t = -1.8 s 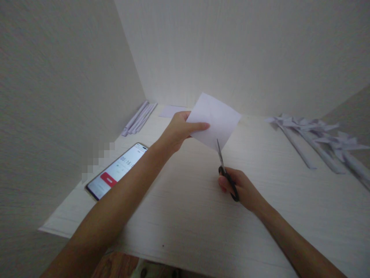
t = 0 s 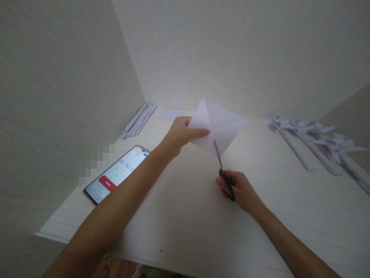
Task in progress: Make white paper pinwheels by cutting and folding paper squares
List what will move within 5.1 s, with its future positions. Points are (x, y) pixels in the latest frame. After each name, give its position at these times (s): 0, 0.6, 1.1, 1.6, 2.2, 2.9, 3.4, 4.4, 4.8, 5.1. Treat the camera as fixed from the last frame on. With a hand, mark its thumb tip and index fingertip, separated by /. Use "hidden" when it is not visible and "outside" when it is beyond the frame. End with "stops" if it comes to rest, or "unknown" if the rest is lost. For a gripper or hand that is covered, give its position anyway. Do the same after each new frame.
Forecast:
creased white paper square: (215, 126) (218, 130) (218, 130) (217, 131) (215, 133) (224, 134) (229, 135) (219, 118) stops
black-handled scissors: (223, 171) (223, 170) (223, 170) (222, 169) (221, 170) (230, 166) (231, 167) (224, 170) stops
left hand: (211, 132)/(208, 128) (213, 136)/(211, 132) (214, 137)/(210, 132) (213, 136)/(211, 132) (212, 135)/(210, 131) (214, 138)/(214, 135) (223, 146)/(221, 143) (214, 129)/(212, 123) stops
right hand: (213, 179)/(225, 189) (213, 177)/(224, 189) (214, 177)/(225, 189) (214, 177)/(225, 188) (213, 179)/(225, 189) (223, 171)/(228, 187) (227, 171)/(226, 187) (217, 174)/(222, 188) stops

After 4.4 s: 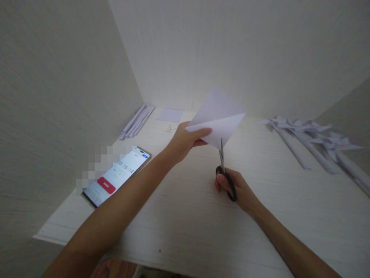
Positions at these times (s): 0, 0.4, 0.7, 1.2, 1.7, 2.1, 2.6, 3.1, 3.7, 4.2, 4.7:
creased white paper square: (217, 119) (217, 119) (217, 119) (217, 120) (218, 119) (218, 119) (221, 124) (222, 127) stops
left hand: (212, 129)/(211, 123) (213, 130)/(210, 124) (213, 130)/(211, 124) (213, 130)/(211, 123) (213, 130)/(211, 123) (213, 130)/(211, 123) (215, 135)/(213, 128) stops

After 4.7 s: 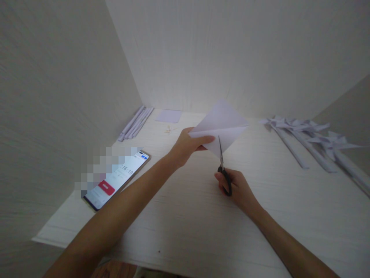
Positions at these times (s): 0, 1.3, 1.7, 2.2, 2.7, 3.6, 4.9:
creased white paper square: (220, 128) (206, 117) (211, 120) (212, 120) (214, 119) (215, 119) (219, 128)
left hand: (215, 137)/(213, 131) (210, 130)/(205, 124) (213, 135)/(210, 130) (213, 135)/(210, 130) (215, 135)/(212, 130) (215, 136)/(212, 129) (219, 144)/(216, 136)

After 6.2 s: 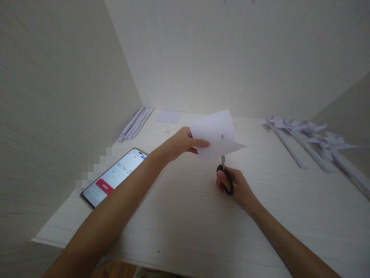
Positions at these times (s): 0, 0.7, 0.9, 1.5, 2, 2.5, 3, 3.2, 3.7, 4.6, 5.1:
creased white paper square: (217, 135) (210, 119) (210, 120) (210, 120) (211, 119) (211, 119) (210, 120) (214, 123) (218, 127) (215, 128) (208, 121)
left hand: (210, 145)/(212, 138) (213, 132)/(210, 127) (213, 133)/(210, 129) (213, 133)/(210, 128) (213, 134)/(210, 128) (213, 134)/(210, 129) (213, 134)/(211, 130) (216, 137)/(213, 133) (218, 142)/(216, 138) (218, 142)/(216, 137) (212, 133)/(209, 130)

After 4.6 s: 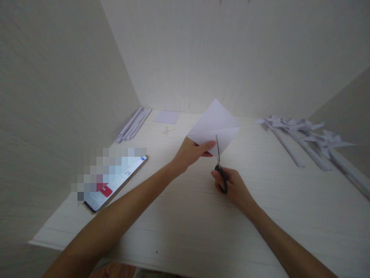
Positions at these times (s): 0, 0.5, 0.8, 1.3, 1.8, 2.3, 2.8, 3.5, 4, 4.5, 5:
creased white paper square: (214, 128) (207, 121) (200, 125) (213, 147) (207, 148) (207, 146) (209, 146) (209, 147) (193, 139) (189, 138) (189, 138)
black-handled scissors: (219, 164) (217, 167) (231, 162) (243, 159) (242, 159) (242, 159) (241, 159) (241, 159) (237, 159) (218, 173) (218, 173)
left hand: (217, 142)/(215, 137) (211, 133)/(208, 130) (208, 133)/(205, 130) (215, 156)/(216, 148) (218, 158)/(215, 159) (219, 157)/(215, 157) (220, 159)/(215, 160) (219, 160)/(216, 159) (204, 145)/(203, 146) (200, 140)/(201, 142) (201, 141)/(202, 144)
right hand: (210, 171)/(219, 183) (208, 173)/(217, 186) (216, 166)/(220, 178) (222, 164)/(226, 165) (220, 165)/(226, 164) (218, 167)/(226, 166) (217, 166)/(226, 165) (218, 166)/(226, 165) (229, 159)/(223, 176) (209, 175)/(224, 196) (209, 175)/(224, 195)

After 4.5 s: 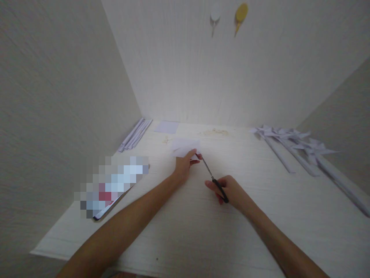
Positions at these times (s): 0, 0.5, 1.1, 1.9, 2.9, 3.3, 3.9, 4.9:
creased white paper square: (187, 148) (187, 147) (187, 147) (187, 147) (209, 152) (209, 154) (202, 150) (206, 152)
black-handled scissors: (213, 179) (213, 179) (213, 179) (213, 178) (232, 168) (250, 166) (231, 169) (234, 167)
left hand: (196, 149)/(198, 151) (197, 150)/(198, 153) (198, 150)/(199, 154) (197, 150)/(199, 153) (209, 159)/(208, 156) (208, 162)/(209, 160) (209, 159)/(207, 157) (214, 165)/(210, 161)
right hand: (205, 182)/(219, 201) (205, 181)/(219, 201) (204, 181)/(219, 200) (204, 181)/(219, 200) (212, 172)/(222, 174) (228, 164)/(233, 166) (211, 172)/(217, 173) (214, 168)/(221, 173)

